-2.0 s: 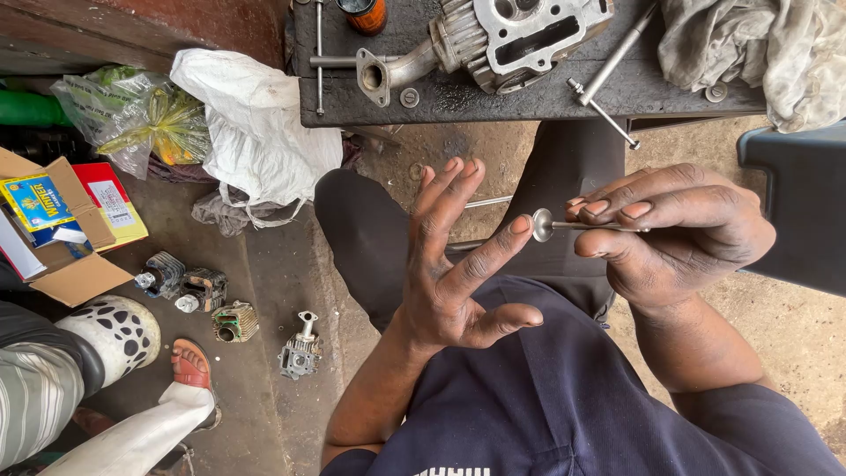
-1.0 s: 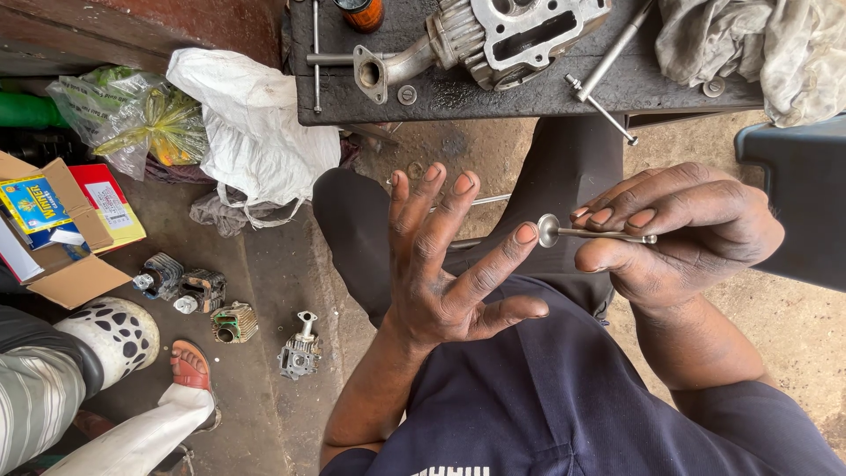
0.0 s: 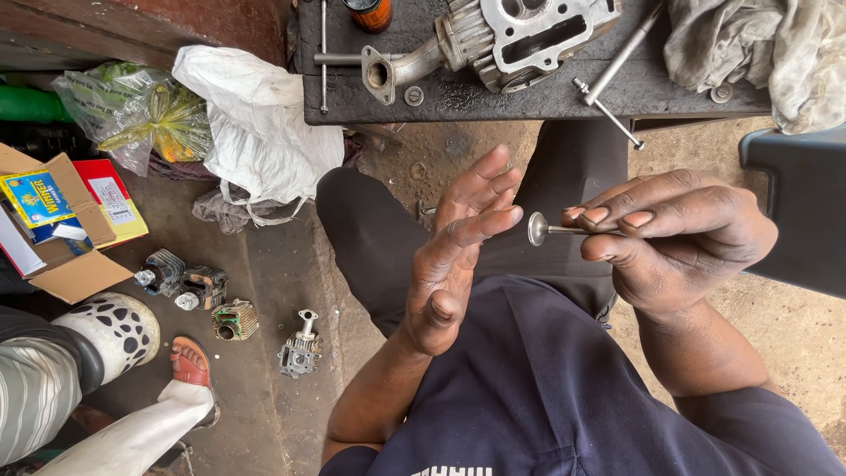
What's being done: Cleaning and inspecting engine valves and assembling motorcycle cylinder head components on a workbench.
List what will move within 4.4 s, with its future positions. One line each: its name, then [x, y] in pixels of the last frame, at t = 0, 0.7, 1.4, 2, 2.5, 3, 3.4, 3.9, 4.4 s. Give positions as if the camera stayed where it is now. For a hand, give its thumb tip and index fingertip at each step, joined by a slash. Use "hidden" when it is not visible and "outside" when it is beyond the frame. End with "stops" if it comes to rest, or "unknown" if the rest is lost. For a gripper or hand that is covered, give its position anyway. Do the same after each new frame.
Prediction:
steel engine valve: [576, 231] [572, 224] [568, 217] [585, 206] [621, 197] [610, 201] [610, 202] [618, 207] [603, 209]
open orange paste tube: [370, 11] [370, 11] [370, 11] [370, 11] outside outside outside outside outside
left hand: [437, 306]/[515, 225] [434, 307]/[518, 232] [429, 301]/[505, 197] [462, 226]/[465, 155] outside [393, 27]/[371, 13] [395, 22]/[370, 21] outside [438, 115]/[426, 55]
right hand: [604, 243]/[637, 220] [608, 229]/[627, 211] [601, 222]/[620, 207] [623, 203]/[647, 193] [651, 186]/[686, 193] [641, 195]/[672, 188] [636, 202]/[666, 192] [650, 205]/[677, 199] [639, 220]/[662, 204]

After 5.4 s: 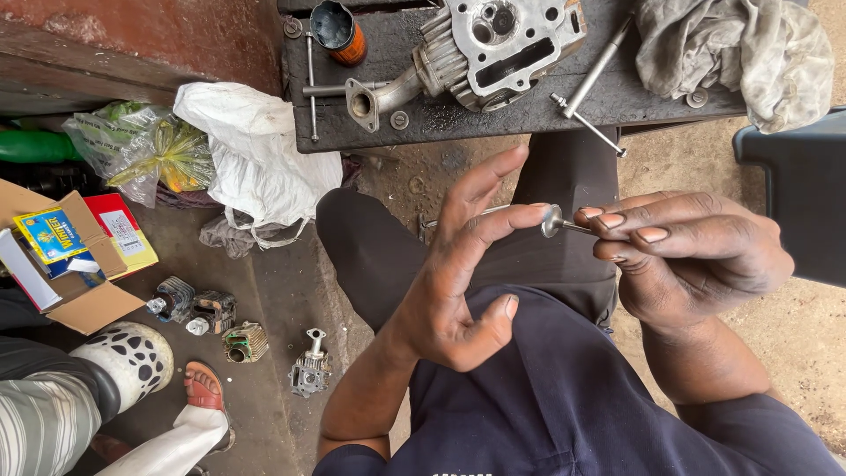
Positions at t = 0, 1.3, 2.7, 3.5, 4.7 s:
steel engine valve: [584, 230] [592, 242] [689, 233] [715, 213] [708, 205]
open orange paste tube: [338, 33] [338, 33] [338, 33] [354, 24] [354, 16]
left hand: [501, 310]/[535, 223] [522, 296]/[544, 226] [337, 71]/[328, 36] [369, 36]/[355, 31] [363, 29]/[341, 23]
right hand: [614, 244]/[648, 231] [614, 276]/[660, 250] [700, 241]/[751, 216] [733, 220]/[773, 198] [717, 208]/[759, 192]

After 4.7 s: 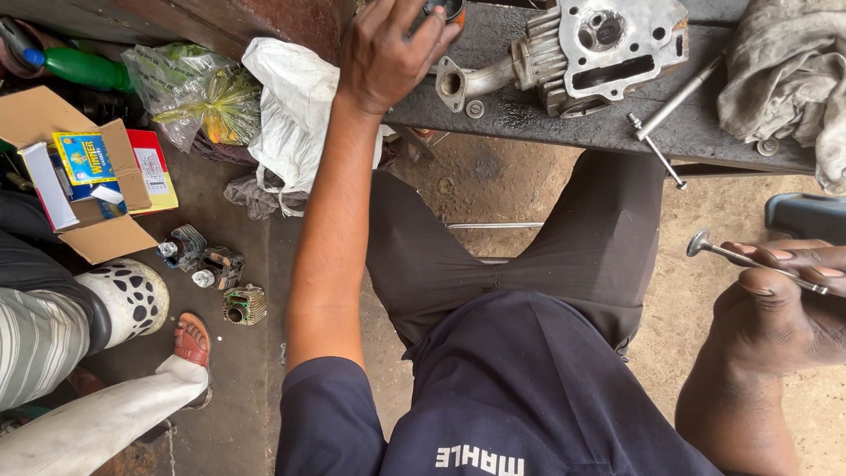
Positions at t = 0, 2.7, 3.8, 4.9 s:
steel engine valve: [753, 263] hidden [791, 109] hidden
open orange paste tube: [448, 13] [429, 18] stops
dirty grey rag: [788, 77] [772, 50] [786, 113] [780, 103]
left hand: [451, 27]/[433, 17] [765, 105]/[767, 95] [790, 126]/[802, 118] [771, 61]/[774, 65]

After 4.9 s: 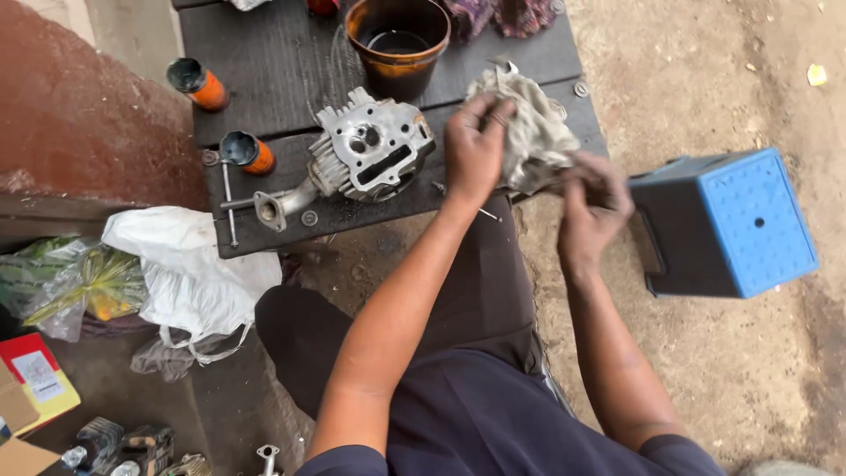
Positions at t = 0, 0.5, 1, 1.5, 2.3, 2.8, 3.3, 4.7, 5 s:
steel engine valve: hidden [583, 126] [632, 127] [521, 105] [360, 157] [356, 171] [361, 165] hidden hidden
dirty grey rag: [526, 126] [530, 115] [536, 90] [500, 109] [500, 109] [500, 109] [500, 109] [578, 112] [471, 190]
cylinder head with intake pipe: [370, 148] [370, 148] [370, 148] [370, 148] [380, 158] [384, 158] [381, 154] [332, 141] [332, 141]
left hand: [509, 100]/[516, 101] [554, 140]/[557, 130] [564, 120]/[562, 103] [335, 181]/[315, 167] [380, 243]/[361, 239] [383, 244]/[364, 241] [384, 241]/[363, 238] [372, 222]/[353, 210] [458, 210]/[472, 213]
right hand: [567, 170]/[568, 161] [563, 136]/[569, 132] [626, 131]/[634, 126] [515, 126]/[545, 81] [362, 171]/[368, 155] [365, 178]/[366, 170] [362, 216]/[369, 163] [596, 98]/[570, 87] [475, 217]/[488, 188]

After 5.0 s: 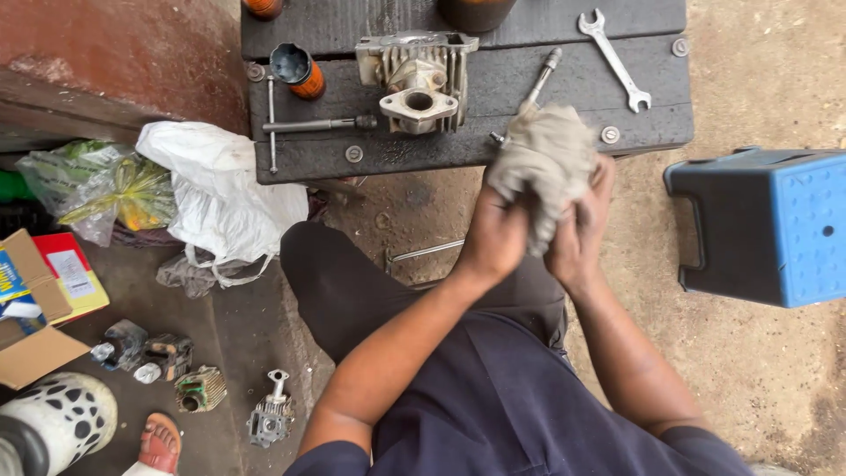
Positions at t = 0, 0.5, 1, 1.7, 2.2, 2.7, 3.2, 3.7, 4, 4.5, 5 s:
dirty grey rag: [546, 165] [616, 136] [614, 89] [610, 20] stops
cylinder head with intake pipe: [418, 82] [418, 82] [418, 82] [418, 82] [418, 82] [418, 82] [417, 92] [412, 99] [417, 97] [412, 97] [419, 95]
T-handle socket wrench: [307, 126] [307, 126] [307, 126] [319, 125] [336, 164] [342, 182] [399, 192] [398, 191] [406, 185] [397, 185] [398, 189]
open-ended spanner: [615, 61] [615, 61] [615, 61] [617, 65] [630, 76] [672, 97] [445, 37] [436, 51] [441, 49] [433, 52] [482, 157]
left hand: [533, 185]/[546, 191] [583, 259]/[581, 238] [520, 259]/[525, 249] [310, 137]/[300, 124] [331, 189]/[312, 168] [351, 197]/[340, 197] [421, 211]/[413, 217] [420, 208]/[413, 213] [425, 207]/[410, 210] [420, 203]/[411, 205] [425, 216]/[406, 192]
right hand: [547, 196]/[563, 165] [641, 134]/[628, 127] unknown

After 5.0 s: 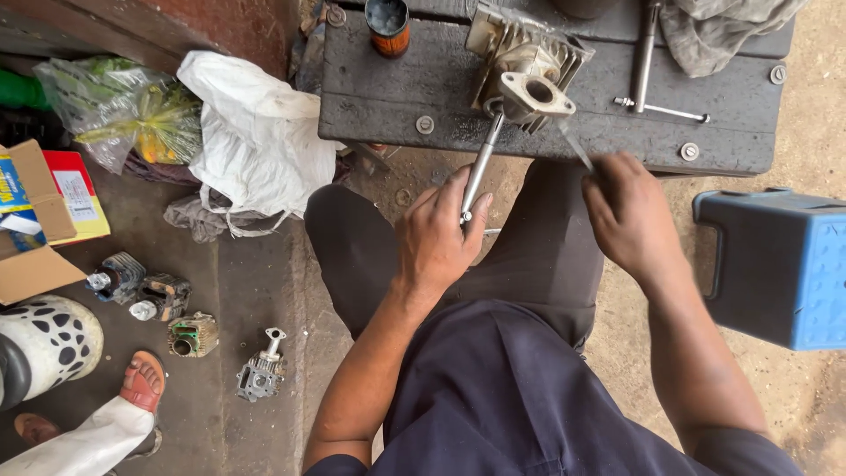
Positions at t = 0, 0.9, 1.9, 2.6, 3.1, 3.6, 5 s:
cylinder head with intake pipe: [529, 69] [529, 69] [529, 69] [529, 69] [529, 69] [518, 57] [506, 67]
open-ended spanner: [579, 148] [579, 128] [548, 131] [542, 125] [546, 122] [531, 117] [571, 100]
left hand: [489, 199]/[473, 170] [489, 204]/[471, 164] [491, 199]/[464, 173] [441, 194]/[489, 211] [504, 216]/[528, 203] [511, 213]/[503, 213] [501, 223]/[496, 232]
right hand: [592, 172]/[601, 159] [574, 125]/[612, 116] [542, 138]/[565, 129] [538, 131]/[563, 125] [544, 119]/[571, 114] [513, 122]/[544, 112] [639, 22]/[630, 27]

